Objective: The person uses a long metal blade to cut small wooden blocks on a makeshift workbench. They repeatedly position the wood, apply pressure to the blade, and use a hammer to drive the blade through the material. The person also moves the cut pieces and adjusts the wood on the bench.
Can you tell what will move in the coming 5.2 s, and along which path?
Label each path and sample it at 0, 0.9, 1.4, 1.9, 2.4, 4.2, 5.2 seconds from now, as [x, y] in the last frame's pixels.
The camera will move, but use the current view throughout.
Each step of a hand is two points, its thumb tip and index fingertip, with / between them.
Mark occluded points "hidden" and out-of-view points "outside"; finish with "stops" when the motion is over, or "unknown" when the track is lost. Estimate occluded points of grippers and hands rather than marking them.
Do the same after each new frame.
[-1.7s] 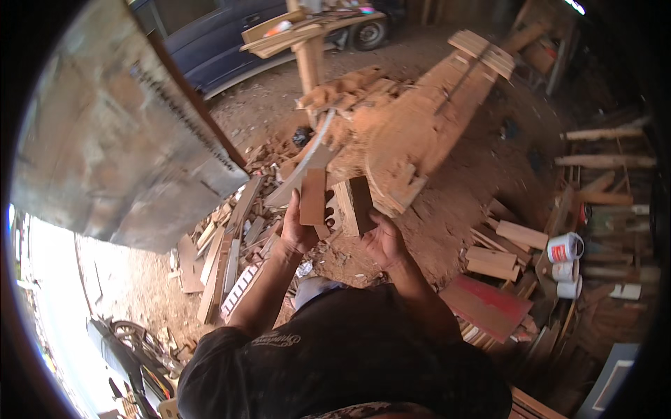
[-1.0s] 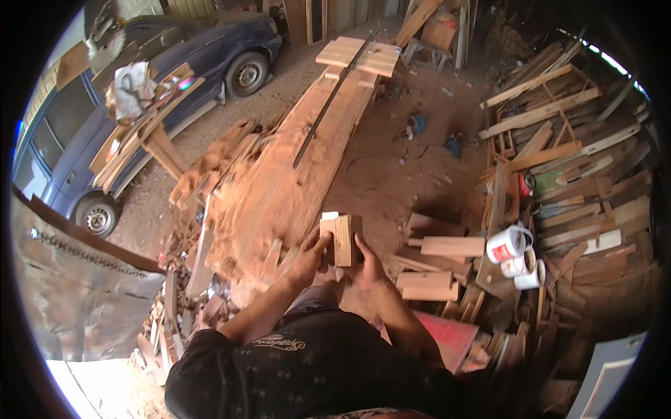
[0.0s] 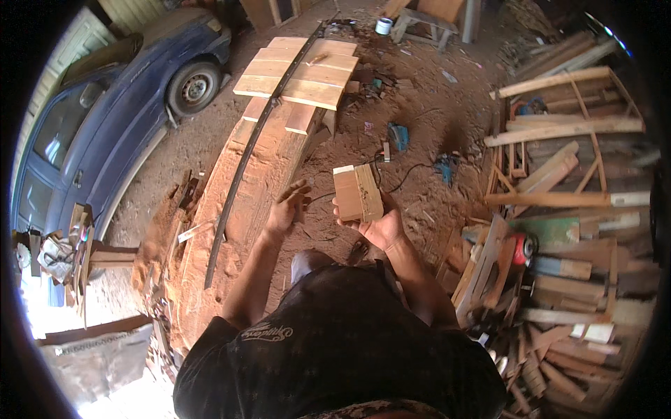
reddish wooden block with pale end: [347, 194] [308, 82] [311, 85] [314, 74] stops
tan rough-edged wooden block: [368, 193] [320, 86] [302, 111] [299, 131] [297, 113] [279, 114] [278, 103]
long metal bar clamp: [266, 110] [266, 110] [266, 110] [286, 114] [287, 118] [277, 128] [283, 123]
left hand: [301, 194]/[305, 182] [308, 83]/[309, 86] [296, 107]/[300, 103] [302, 118]/[301, 125] [303, 104]/[298, 118] [285, 111]/[282, 117] [292, 70]/[280, 71]
right hand: [382, 187]/[349, 185] [322, 71]/[319, 82] [316, 85]/[313, 85] [304, 60]/[294, 58] [298, 69]/[296, 70] [291, 77]/[290, 74] [298, 72]/[295, 70]

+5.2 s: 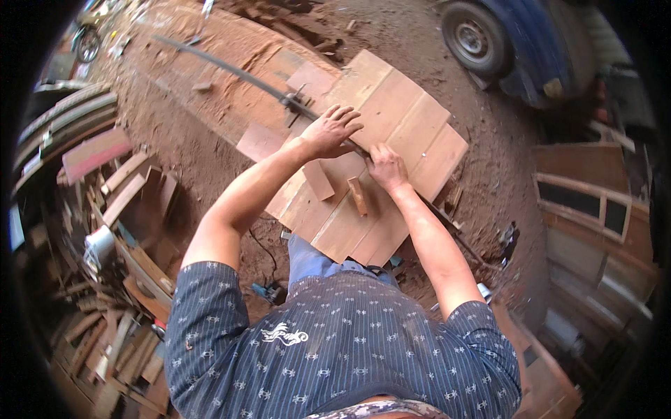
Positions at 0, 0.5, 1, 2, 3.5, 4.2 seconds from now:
reddish wooden block with pale end: [319, 180] [316, 187] [327, 204] [406, 229] [401, 234] [410, 243]
long metal bar clamp: [320, 120] [343, 140] [376, 160] [392, 171] [423, 193] [427, 193]
left hand: [354, 147]/[360, 127] [399, 186]/[420, 176] [416, 206]/[438, 200] [427, 217]/[439, 205] [416, 204]/[431, 194] [420, 206]/[434, 196]
right hand: [364, 156]/[371, 153] [305, 202]/[314, 189] [321, 224]/[334, 213] [406, 243]/[411, 242] [395, 249]/[404, 250] [398, 251]/[412, 253]

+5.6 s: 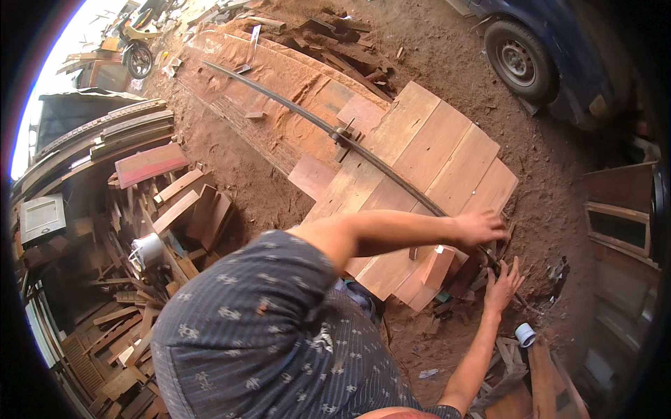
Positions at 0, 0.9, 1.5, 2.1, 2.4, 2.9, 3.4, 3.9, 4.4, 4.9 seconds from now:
small wooden offcut: [255, 115] [262, 118] [480, 299] [471, 262] [474, 259] hidden hidden hidden hidden hidden
long metal bar clamp: [388, 171] [387, 173] [435, 211] [480, 242] [481, 243] [476, 246] [475, 246] [474, 247] [470, 244] [428, 208]
left hand: [486, 258]/[504, 237] [269, 119]/[268, 121] [457, 263]/[476, 254] [473, 247]/[487, 244] [473, 250]/[487, 248] [473, 257]/[484, 247] [471, 255]/[482, 246] [464, 255]/[480, 234] [462, 255]/[479, 236] [464, 262]/[479, 235]
right hand: [493, 271]/[505, 261] [481, 286]/[505, 269] [459, 287]/[456, 286] [455, 252]/[459, 252] [459, 242]/[466, 244] [504, 286]/[506, 278] [510, 286]/[507, 277] [511, 288]/[506, 279] [523, 300]/[514, 298] [517, 307]/[522, 297]

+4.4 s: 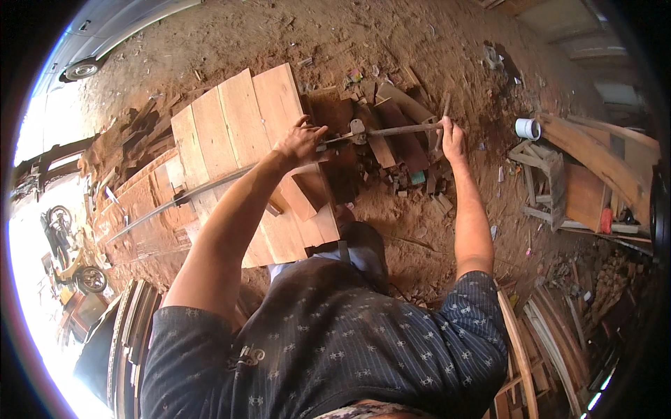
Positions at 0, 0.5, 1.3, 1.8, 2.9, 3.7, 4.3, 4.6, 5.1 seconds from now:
long metal bar clamp: [327, 142] [259, 169] [246, 174] [260, 168] [319, 142] [247, 171] [254, 169] [247, 175] [239, 174]
right hand: [443, 117]/[437, 123] [439, 129]/[436, 116] [443, 123]/[440, 122] [444, 126]/[439, 121] [315, 164]/[322, 152] [436, 120]/[437, 123] [435, 121]/[434, 125] [446, 123]/[440, 109] [447, 118]/[443, 115]

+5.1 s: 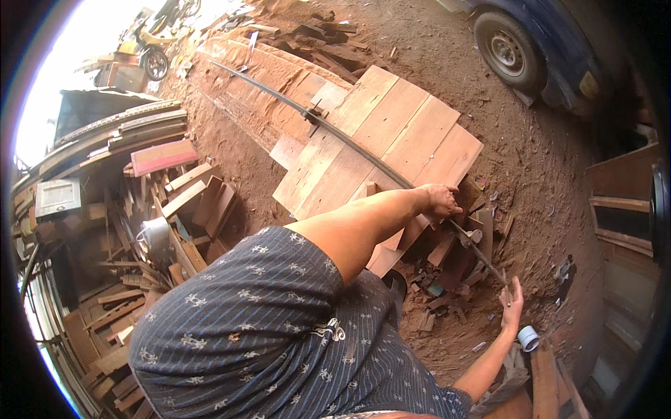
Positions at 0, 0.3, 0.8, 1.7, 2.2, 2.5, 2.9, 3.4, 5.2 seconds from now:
long metal bar clamp: [367, 155] [368, 153] [367, 153] [367, 149] [387, 170] [384, 170] [385, 165] [380, 164] [386, 166]
left hand: [432, 228]/[454, 211] [434, 229]/[454, 212] [435, 229]/[453, 212] [441, 231]/[461, 218] [436, 230]/[452, 215] [427, 225]/[451, 203] [428, 222]/[447, 203] [429, 218]/[446, 202] [340, 154]/[327, 140]
right hand: [511, 285]/[510, 279] [510, 280]/[504, 284] [511, 283]/[502, 291] [518, 279]/[512, 282] [503, 294]/[508, 286] [497, 285]/[504, 277] [505, 279]/[493, 284] [502, 275]/[493, 282] [492, 284]/[510, 280]

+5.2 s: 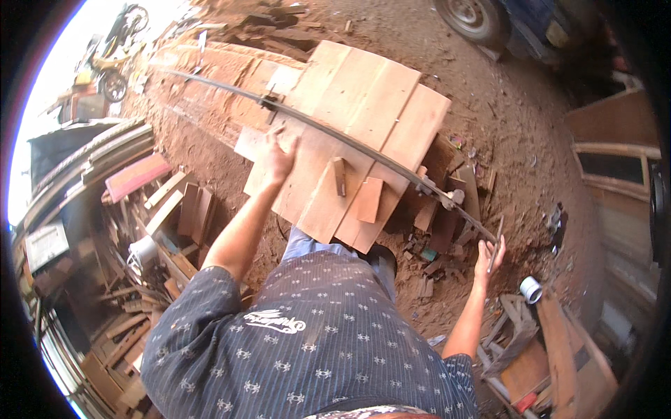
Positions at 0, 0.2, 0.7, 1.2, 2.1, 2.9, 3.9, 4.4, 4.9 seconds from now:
long metal bar clamp: [351, 141] [352, 140] [364, 146] [357, 142] [340, 132] [350, 118] [325, 80] stops
left hand: [300, 139]/[286, 128] [273, 124]/[262, 123] [277, 120]/[278, 124] [276, 118]/[261, 114] [488, 246]/[476, 254] [322, 223]/[333, 220] [292, 227]/[300, 233] [197, 221]/[202, 221] [196, 225]/[200, 229]
right hand: [483, 241]/[502, 234] [488, 238]/[503, 229] [508, 233]/[509, 224] [508, 225]/[496, 235] [506, 207]/[490, 221] [500, 211]/[492, 210] [384, 169]/[395, 155] [270, 144]/[273, 134] [217, 114]/[222, 107]

